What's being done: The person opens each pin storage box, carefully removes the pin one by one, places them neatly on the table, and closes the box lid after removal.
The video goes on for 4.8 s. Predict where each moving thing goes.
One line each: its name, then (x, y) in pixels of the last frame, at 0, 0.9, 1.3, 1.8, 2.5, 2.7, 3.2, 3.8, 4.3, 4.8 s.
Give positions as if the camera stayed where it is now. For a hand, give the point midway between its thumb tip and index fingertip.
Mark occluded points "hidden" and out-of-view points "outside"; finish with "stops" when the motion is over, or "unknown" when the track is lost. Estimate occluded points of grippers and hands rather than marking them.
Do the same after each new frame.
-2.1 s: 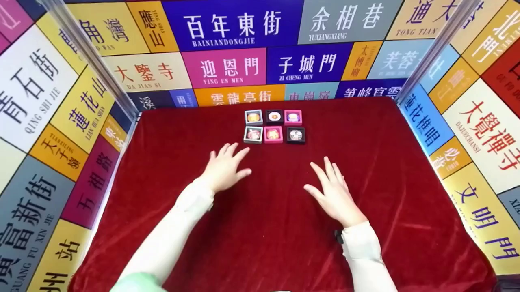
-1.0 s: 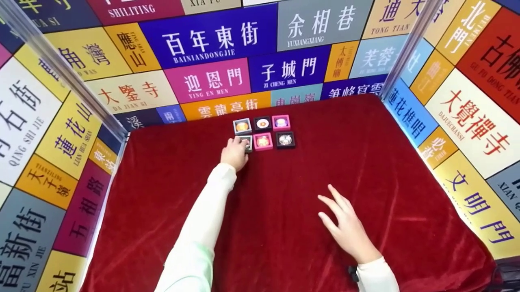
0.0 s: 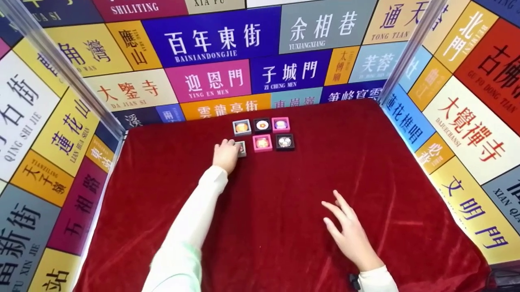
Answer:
pale green pin box: (239, 149) (234, 173) (257, 183) (269, 195) (270, 195) (270, 193) (266, 187) stops
round red and white pin: hidden (235, 172) (257, 182) (270, 195) (270, 195) (269, 194) (264, 189) (261, 188) (265, 188) (267, 188)
left hand: (243, 147) (240, 179) (263, 190) (278, 203) (283, 190) (284, 188) (280, 178) (274, 174) (269, 176) (262, 178)
right hand: (328, 207) (320, 202) (298, 184) (279, 180) (276, 181) (277, 179) (274, 175) stops

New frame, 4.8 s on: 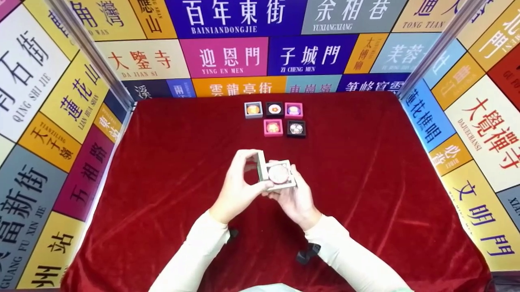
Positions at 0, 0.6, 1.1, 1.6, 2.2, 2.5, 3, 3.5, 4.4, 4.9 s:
pale green pin box: (275, 174) (272, 175) (268, 177) (267, 177) (265, 174) (259, 172) (252, 170) (250, 169) (234, 154) (230, 154)
round red and white pin: (279, 174) (275, 176) (275, 176) (275, 177) (308, 166) (317, 164) (325, 165) (329, 177) (329, 184) (329, 184)
left hand: (274, 164) (270, 170) (269, 171) (270, 174) (264, 170) (257, 168) (251, 167) (249, 166) (231, 149) (227, 148)
right hand: (286, 160) (286, 161) (276, 167) (273, 171) (307, 160) (317, 159) (324, 160) (328, 172) (329, 178) (330, 181)

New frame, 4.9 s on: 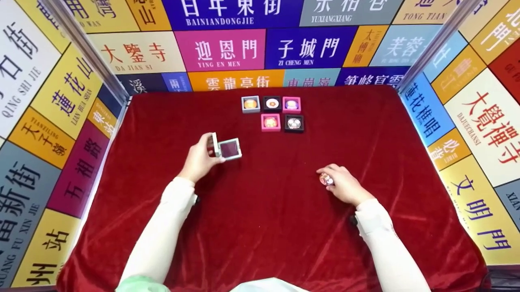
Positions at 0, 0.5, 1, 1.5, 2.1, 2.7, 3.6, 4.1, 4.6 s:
left hand: (224, 144) (226, 148) (222, 150) (231, 185) (233, 193) stops
right hand: (328, 176) (327, 176) (328, 176) (327, 174) (320, 146) (305, 122) (306, 127) (308, 128) (313, 125)

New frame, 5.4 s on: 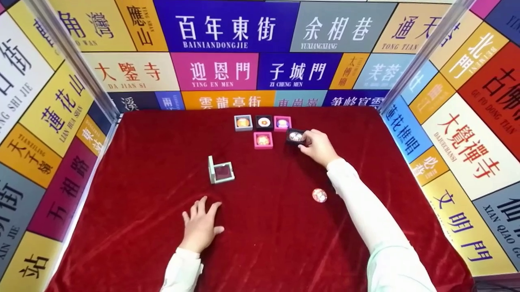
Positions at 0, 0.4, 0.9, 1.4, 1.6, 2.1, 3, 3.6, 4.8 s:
black box with patterned pin: (297, 137) (296, 138) (300, 136) (297, 138) (297, 140) (296, 141) (298, 143) (297, 146) (297, 156)
right hand: (307, 141) (306, 143) (308, 141) (306, 143) (305, 145) (306, 148) (308, 150) (306, 153) (307, 164)

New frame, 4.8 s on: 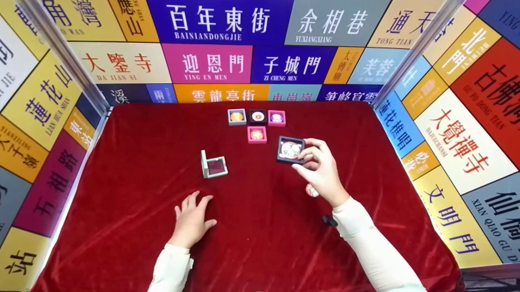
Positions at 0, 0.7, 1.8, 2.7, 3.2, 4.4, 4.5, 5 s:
black box with patterned pin: (290, 150) (288, 157) (284, 166) (276, 174) (272, 176) (247, 190) stops
left hand: (219, 205) (220, 201) (215, 189) (218, 186) (230, 185) (249, 184) stops
right hand: (301, 159) (300, 167) (295, 176) (288, 184) (284, 187) (262, 190) (264, 187) (273, 176)

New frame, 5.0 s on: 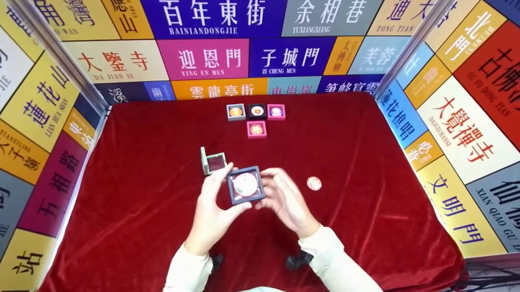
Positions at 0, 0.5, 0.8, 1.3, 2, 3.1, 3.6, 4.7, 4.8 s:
black box with patterned pin: (245, 185) (248, 196) (248, 199) (251, 203) (254, 202) (259, 203) (259, 198) (256, 192) (256, 192)
left hand: (248, 181) (263, 188) (264, 192) (267, 195) (270, 193) (273, 194) (274, 191) (259, 187) (255, 187)
right hand: (272, 172) (255, 181) (254, 190) (258, 191) (259, 184) (262, 184) (263, 179) (266, 175) (265, 175)

